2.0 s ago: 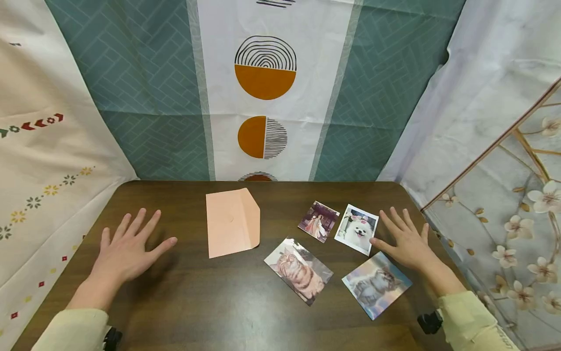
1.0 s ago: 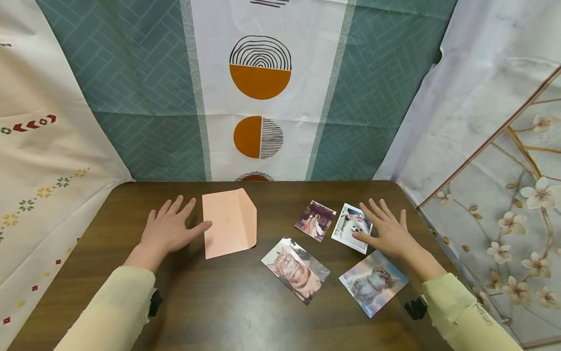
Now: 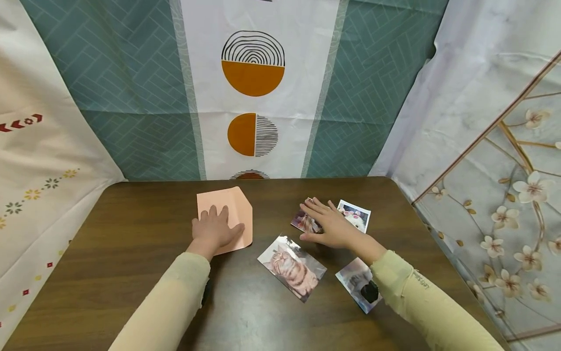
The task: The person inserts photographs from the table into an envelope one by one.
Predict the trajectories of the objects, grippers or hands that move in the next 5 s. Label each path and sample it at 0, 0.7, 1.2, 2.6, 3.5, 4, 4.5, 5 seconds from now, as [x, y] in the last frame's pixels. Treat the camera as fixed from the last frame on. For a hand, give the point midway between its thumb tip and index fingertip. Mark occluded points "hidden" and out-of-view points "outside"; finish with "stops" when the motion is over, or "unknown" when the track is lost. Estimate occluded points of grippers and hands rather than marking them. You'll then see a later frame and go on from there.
left hand: [230, 217] [230, 223] [226, 224] [221, 226] [219, 226] [217, 227] [214, 227] [212, 227]
right hand: [299, 221] [283, 234] [281, 234] [275, 236] stops

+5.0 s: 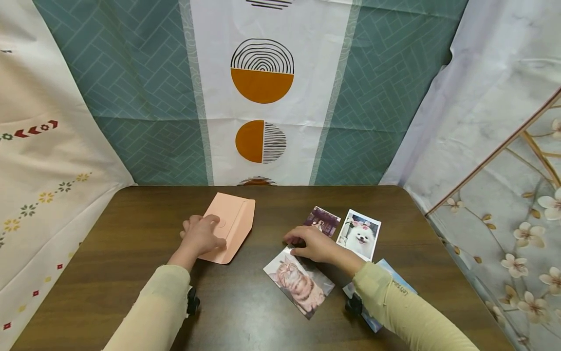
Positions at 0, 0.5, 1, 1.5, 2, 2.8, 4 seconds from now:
right hand: [284, 247] [285, 248] [286, 247] [287, 245] [290, 241] [290, 241] [292, 236]

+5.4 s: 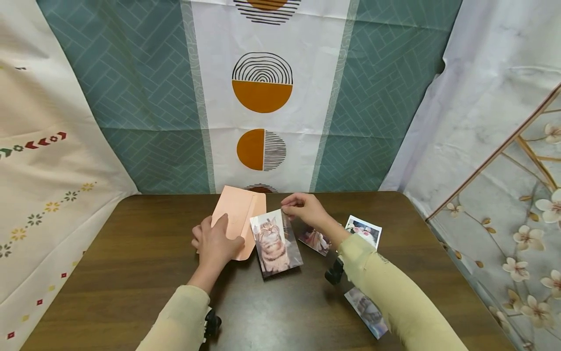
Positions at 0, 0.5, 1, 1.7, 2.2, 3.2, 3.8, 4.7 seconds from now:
pink envelope: [238, 221] [239, 221] [241, 220] [245, 219] [246, 216] [245, 215] [244, 213] [251, 216]
orange tabby cat photo: [276, 243] [273, 232] [265, 221] [268, 216] [266, 218] [265, 219] [264, 219] [271, 217]
left hand: [229, 227] [231, 226] [235, 225] [236, 219] [237, 217] [237, 217] [238, 217] [246, 219]
right hand: [281, 207] [277, 202] [273, 194] stops

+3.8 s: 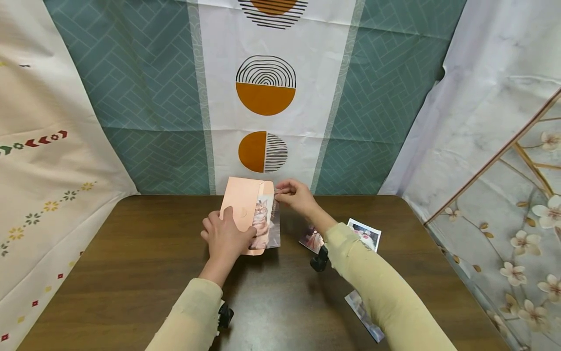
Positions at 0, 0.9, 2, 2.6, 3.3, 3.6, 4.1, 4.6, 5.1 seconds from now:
pink envelope: [245, 214] [253, 218] [258, 217] [260, 217] [259, 217] [255, 218] stops
left hand: [239, 218] [247, 221] [251, 220] [251, 219] [251, 221] [247, 222] stops
right hand: [274, 193] [274, 194] [269, 194] [269, 196] [277, 191] [299, 192] [326, 208] [333, 219] [335, 224]

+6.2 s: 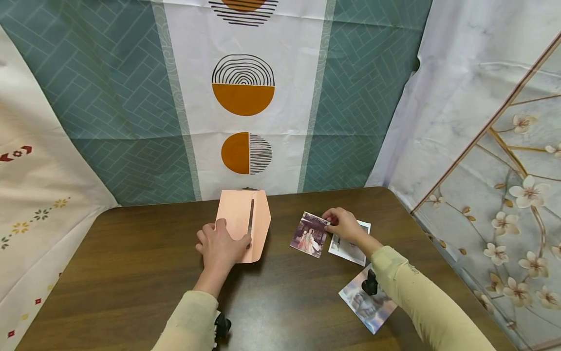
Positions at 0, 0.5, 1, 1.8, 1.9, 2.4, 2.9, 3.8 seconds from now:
pink envelope: [242, 225] [242, 226] [242, 224] [245, 223] [245, 223] [245, 224] [249, 223] [252, 219]
orange tabby cat photo: [251, 220] [251, 221] [252, 220] [257, 213] [257, 213] [256, 218] [264, 203] hidden
purple photo of a woman in a dress: [310, 235] [309, 236] [295, 224] [273, 229] [273, 230] [288, 232] [299, 231] [288, 222]
left hand: [233, 230] [234, 231] [235, 229] [238, 228] [238, 228] [239, 229] [243, 229] [244, 225]
right hand: [322, 224] [317, 220] [312, 207] [280, 205] [279, 205] [278, 205] [276, 203] [270, 200]

